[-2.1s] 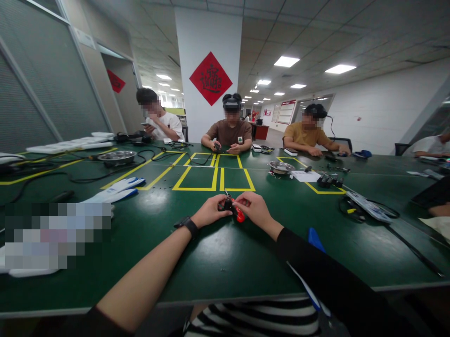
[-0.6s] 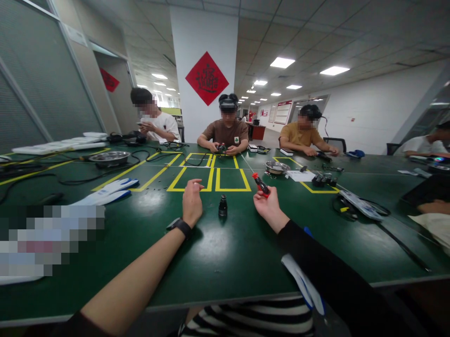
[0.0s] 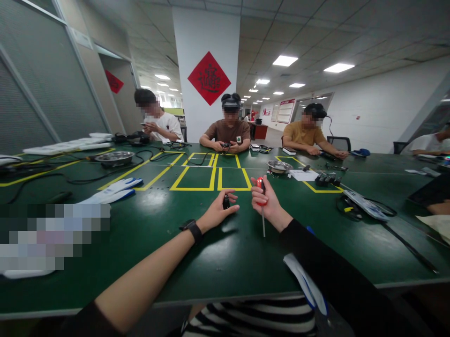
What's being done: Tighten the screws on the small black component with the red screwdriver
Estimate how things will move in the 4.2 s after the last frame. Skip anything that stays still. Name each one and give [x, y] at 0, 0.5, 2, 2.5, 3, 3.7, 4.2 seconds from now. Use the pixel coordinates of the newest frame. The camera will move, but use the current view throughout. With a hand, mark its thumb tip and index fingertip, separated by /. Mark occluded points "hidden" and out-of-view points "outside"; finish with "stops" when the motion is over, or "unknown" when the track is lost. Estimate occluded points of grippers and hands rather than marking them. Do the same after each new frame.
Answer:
red and black screwdriver: [262, 190] [263, 192] [249, 188] [252, 189] [259, 182] [257, 185] [257, 186]
left hand: [237, 206]/[235, 192] [237, 211]/[234, 208] [236, 210]/[236, 206] [235, 216]/[233, 209] [235, 215]/[237, 207] stops
right hand: [263, 177]/[256, 181] [258, 180]/[264, 190] [252, 181]/[244, 188] [249, 187]/[247, 186] [261, 180]/[254, 181] [249, 190]/[247, 184] [248, 191]/[246, 184]

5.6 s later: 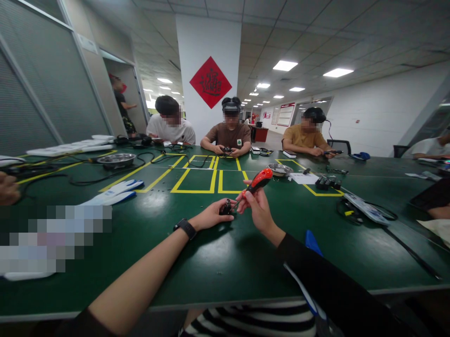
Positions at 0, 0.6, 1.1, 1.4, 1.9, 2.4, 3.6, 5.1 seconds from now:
red and black screwdriver: [254, 184] [253, 185] [255, 185] [254, 187] [261, 187] [256, 190] [254, 189] [256, 194]
left hand: [234, 220]/[237, 205] [234, 215]/[238, 209] [237, 217]/[238, 202] [238, 213]/[233, 212] [237, 211]/[234, 211] [238, 212]/[234, 211] [238, 216]/[238, 207] [234, 216]/[239, 206]
right hand: [249, 193]/[246, 183] [248, 193]/[246, 184] [249, 193]/[249, 182] [246, 194]/[248, 185] [247, 191]/[249, 191] [242, 196]/[243, 193] [244, 195]/[243, 187] [240, 201]/[240, 197]

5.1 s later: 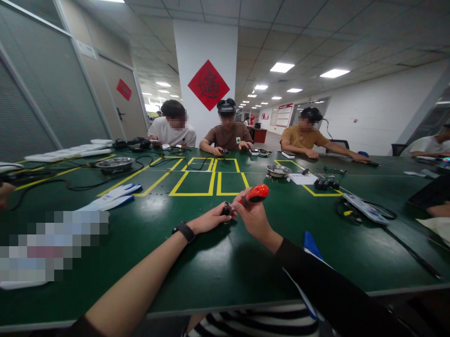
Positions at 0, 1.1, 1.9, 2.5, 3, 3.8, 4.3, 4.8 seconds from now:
right hand: [237, 203]/[237, 199] [242, 197]/[244, 188] [238, 202]/[236, 201] stops

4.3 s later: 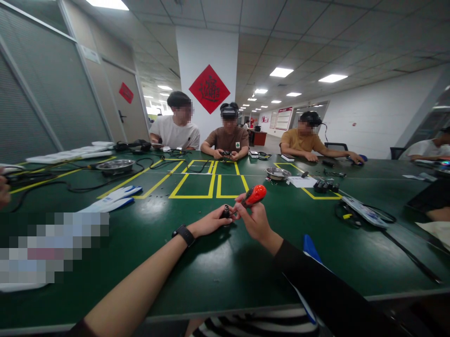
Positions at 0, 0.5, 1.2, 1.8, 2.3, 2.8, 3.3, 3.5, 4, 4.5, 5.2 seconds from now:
red and black screwdriver: [251, 198] [252, 199] [251, 198] [253, 197] [249, 186] [248, 186] [253, 191] [256, 193] [252, 191] stops
right hand: [238, 206]/[236, 203] [239, 206]/[236, 203] [239, 206]/[236, 203] [239, 204]/[238, 202] [242, 197]/[239, 188] [242, 197]/[241, 190] [240, 198]/[245, 195] [241, 197]/[246, 194] [241, 201]/[242, 190] stops

